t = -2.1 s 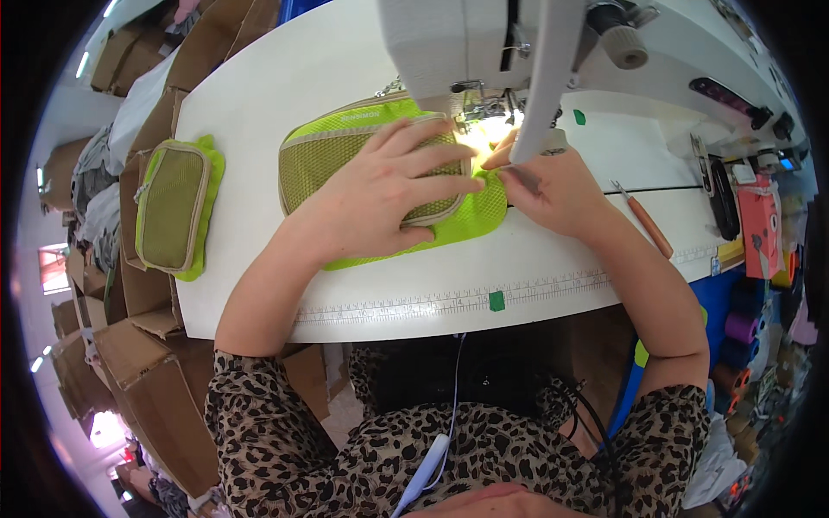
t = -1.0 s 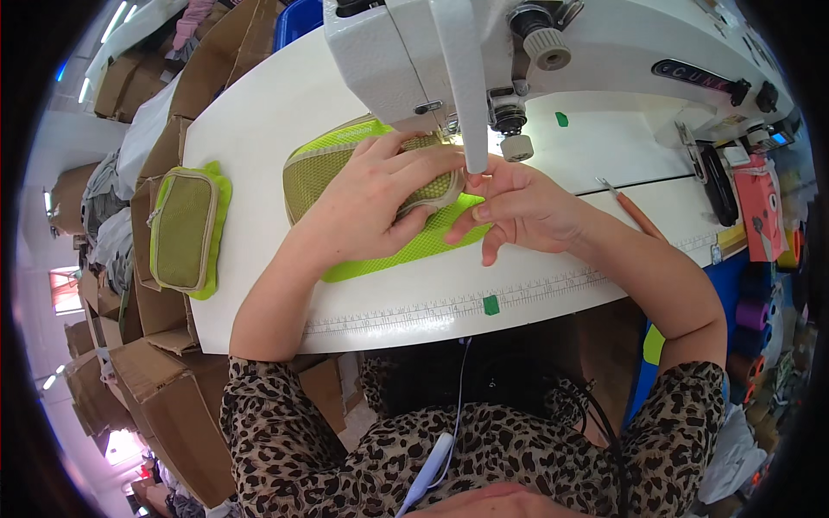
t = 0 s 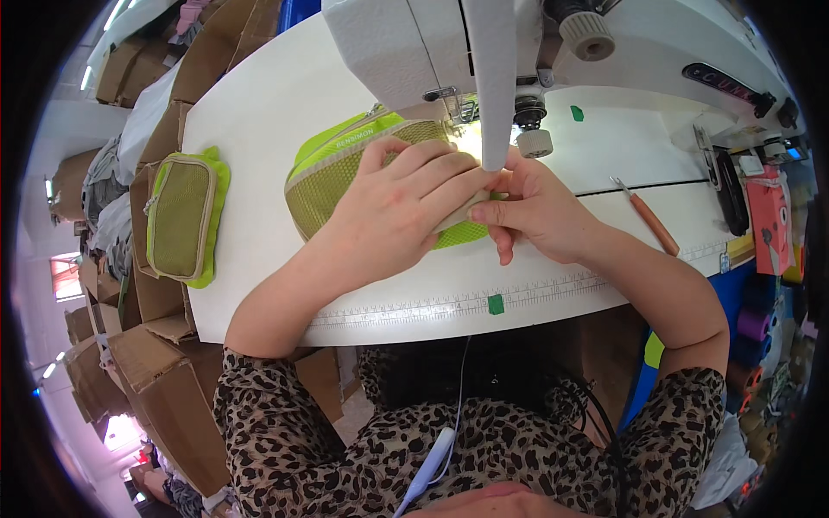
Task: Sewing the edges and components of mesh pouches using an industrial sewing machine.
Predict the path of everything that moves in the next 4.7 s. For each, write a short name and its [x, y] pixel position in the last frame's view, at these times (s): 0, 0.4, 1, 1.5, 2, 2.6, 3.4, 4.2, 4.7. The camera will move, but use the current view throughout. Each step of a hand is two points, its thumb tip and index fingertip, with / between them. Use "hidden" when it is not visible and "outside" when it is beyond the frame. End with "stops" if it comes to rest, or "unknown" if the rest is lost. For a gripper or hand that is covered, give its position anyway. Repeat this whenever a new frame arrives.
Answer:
green mesh zipper pouch: [386, 184] [390, 181] [396, 179] [385, 181] [388, 181] [389, 182] [374, 171] [386, 179] [384, 184]
left hand: [444, 218]/[488, 176] [447, 222]/[486, 195] [416, 183]/[437, 167] [419, 184]/[421, 185] [434, 201]/[443, 183] [434, 206]/[428, 196] [420, 201]/[417, 201] [433, 213]/[446, 182] [439, 219]/[456, 194]
right hand: [472, 216]/[459, 179] [493, 207]/[468, 163] [459, 192]/[465, 158] [446, 196]/[454, 176] [456, 193]/[453, 178] [453, 189]/[453, 179] [478, 210]/[482, 199] [484, 228]/[483, 222] [495, 231]/[496, 226]

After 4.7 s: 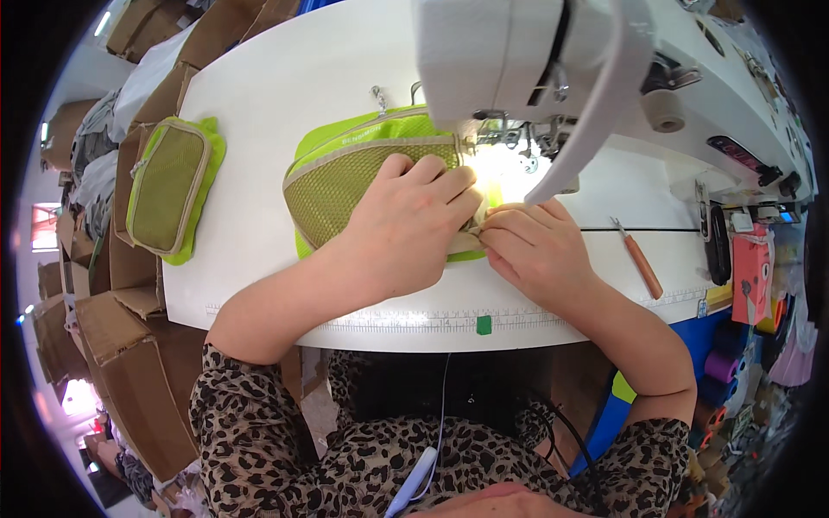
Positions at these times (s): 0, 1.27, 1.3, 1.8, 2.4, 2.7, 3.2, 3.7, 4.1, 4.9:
green mesh zipper pouch: [389, 185] [388, 185] [388, 184] [390, 184] [388, 183] [386, 183] [382, 178] [383, 166] [374, 162] [385, 159]
left hand: [440, 230]/[461, 208] [437, 225]/[454, 208] [434, 225]/[452, 207] [438, 231]/[467, 208] [437, 234]/[475, 207] [439, 226]/[475, 199] [439, 223]/[476, 200] [436, 204]/[472, 183] [427, 197]/[463, 179] [444, 215]/[459, 211]
right hand: [493, 249]/[496, 245] [491, 252]/[495, 246] [489, 254]/[492, 247] [497, 256]/[496, 249] [517, 251]/[503, 231] [501, 247]/[501, 242] [496, 243]/[494, 235] [509, 223]/[500, 215] [492, 213]/[485, 207] [505, 235]/[485, 213]

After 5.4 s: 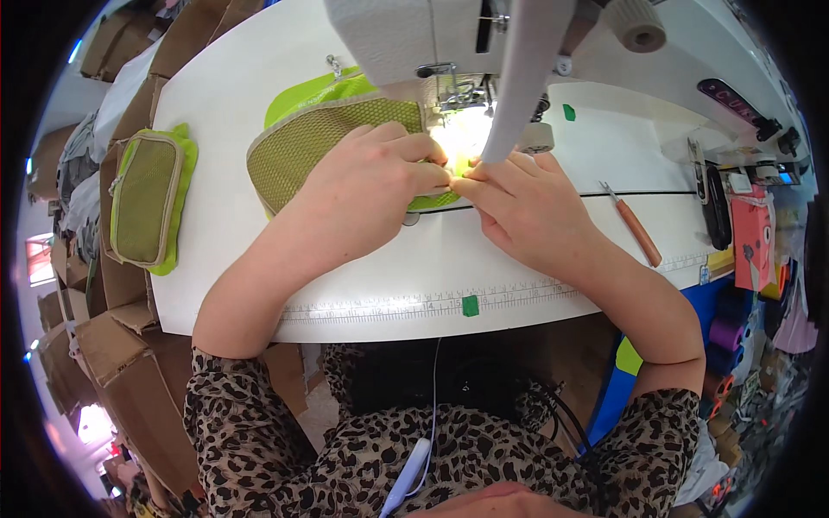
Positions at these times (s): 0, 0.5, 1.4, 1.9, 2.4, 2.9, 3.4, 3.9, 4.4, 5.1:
green mesh zipper pouch: [356, 145] [347, 147] [336, 131] [351, 119] [355, 117] [354, 91] [356, 118] [359, 119] [355, 125] [356, 128]
left hand: [396, 188]/[438, 180] [405, 196]/[442, 186] [414, 149]/[421, 148] [414, 139]/[414, 127] [405, 191]/[412, 185] [395, 129]/[411, 121] [401, 151]/[421, 144] [410, 151]/[418, 141] [424, 148]/[419, 134] [418, 161]/[419, 159]
right hand: [486, 208]/[462, 190] [488, 210]/[467, 190] [500, 173]/[459, 145] [462, 159]/[453, 128] [436, 140]/[444, 124] [442, 143]/[448, 120] [442, 147]/[438, 123] [441, 141]/[444, 131] [440, 142]/[440, 133] [458, 202]/[455, 153]

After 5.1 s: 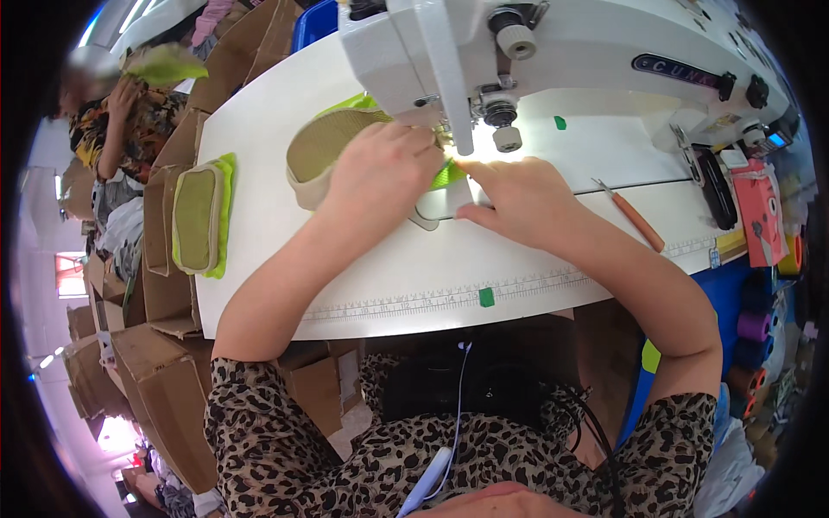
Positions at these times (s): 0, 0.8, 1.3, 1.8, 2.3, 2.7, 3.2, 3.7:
green mesh zipper pouch: [365, 150] [368, 160] [373, 165] [373, 162] [368, 147] [363, 148] [358, 161] [366, 152]
left hand: [424, 177]/[425, 174] [440, 202]/[439, 194] [437, 206]/[442, 195] [437, 210]/[445, 196] [443, 183]/[443, 178] [433, 175]/[434, 172] [442, 185]/[445, 177] [441, 182]/[447, 175]
right hand: [467, 214]/[460, 167] [453, 240]/[479, 209] [462, 256]/[473, 211] [464, 258]/[476, 221] [404, 234]/[400, 216] [390, 216]/[382, 203] [396, 231]/[389, 221] [399, 228]/[388, 215]

